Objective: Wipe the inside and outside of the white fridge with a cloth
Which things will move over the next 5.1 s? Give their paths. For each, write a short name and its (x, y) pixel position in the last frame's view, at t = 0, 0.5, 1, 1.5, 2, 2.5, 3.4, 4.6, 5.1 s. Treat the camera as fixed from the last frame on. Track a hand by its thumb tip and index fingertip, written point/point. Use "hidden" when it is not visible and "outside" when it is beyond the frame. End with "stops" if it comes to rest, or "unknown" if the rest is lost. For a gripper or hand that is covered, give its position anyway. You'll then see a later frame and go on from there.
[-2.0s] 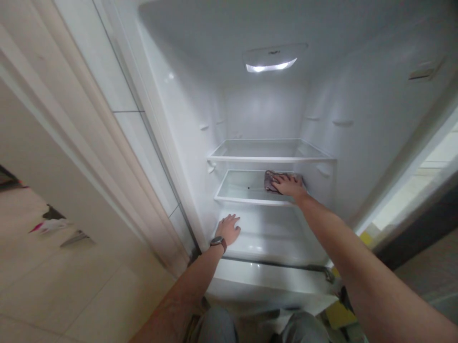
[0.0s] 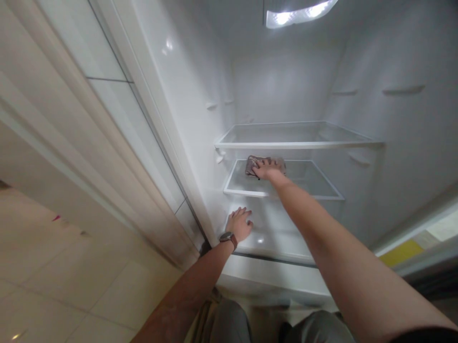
brown patterned cleaning cloth: (265, 167) (248, 172) (307, 173) (307, 179) (293, 179) (249, 178) (244, 173) (306, 173) (300, 165)
right hand: (251, 167)/(256, 162) (237, 174)/(240, 167) (295, 173)/(295, 166) (295, 180)/(295, 172) (280, 179)/(283, 172) (237, 180)/(242, 172) (231, 174)/(237, 166) (293, 173)/(294, 167) (289, 165)/(291, 160)

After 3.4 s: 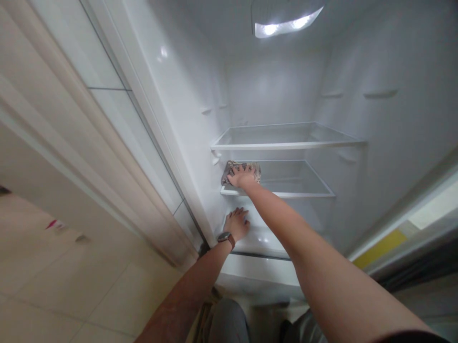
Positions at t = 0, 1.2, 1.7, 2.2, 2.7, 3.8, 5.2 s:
brown patterned cleaning cloth: (240, 173) (300, 172) (295, 165) (295, 163) (258, 165) (240, 175) (301, 177)
right hand: (228, 175)/(234, 168) (288, 172)/(289, 166) (284, 165)/(285, 161) (282, 163)/(286, 159) (247, 166)/(251, 161) (227, 178)/(232, 171) (290, 180)/(290, 172)

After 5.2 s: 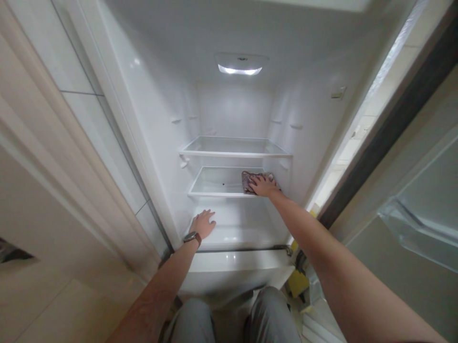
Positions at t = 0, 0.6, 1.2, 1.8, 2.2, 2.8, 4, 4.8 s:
brown patterned cleaning cloth: (258, 182) (226, 186) (208, 188) (210, 173) (212, 172) (251, 171) (257, 182) (256, 183)
right hand: (249, 184)/(250, 177) (215, 187)/(219, 181) (194, 189)/(199, 182) (199, 174)/(204, 169) (203, 172)/(205, 167) (244, 171)/(246, 167) (247, 182)/(248, 176) (247, 182)/(249, 176)

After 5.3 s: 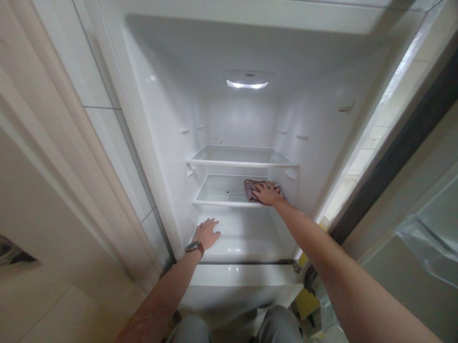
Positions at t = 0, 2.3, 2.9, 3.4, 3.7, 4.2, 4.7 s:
brown patterned cleaning cloth: (262, 191) (235, 196) (249, 189) (244, 193) (239, 197) (214, 192) (263, 189)
right hand: (253, 191)/(254, 185) (223, 198)/(226, 190) (240, 191)/(242, 184) unknown

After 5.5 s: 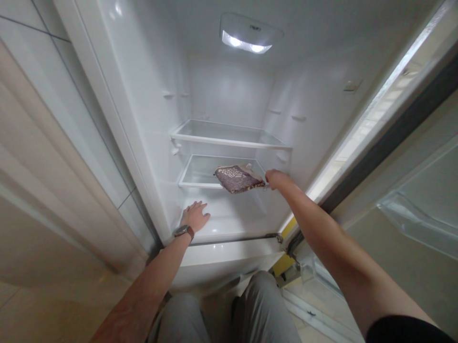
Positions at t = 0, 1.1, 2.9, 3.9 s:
brown patterned cleaning cloth: (240, 178) (241, 178) (236, 179) (261, 144)
right hand: (274, 186)/(268, 181) (269, 179)/(268, 179) (230, 177)/(228, 174) (258, 130)/(256, 135)

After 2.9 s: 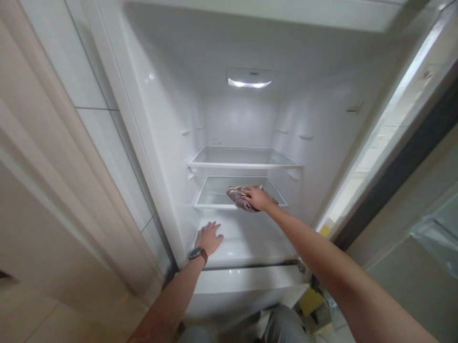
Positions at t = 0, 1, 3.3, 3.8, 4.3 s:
brown patterned cleaning cloth: (248, 198) (269, 164) hidden hidden (251, 151)
left hand: (220, 236)/(220, 225) (220, 236)/(220, 225) (226, 209)/(235, 199) (220, 208)/(235, 199) (224, 212)/(235, 199)
right hand: (242, 197)/(240, 194) (265, 152)/(264, 156) unknown

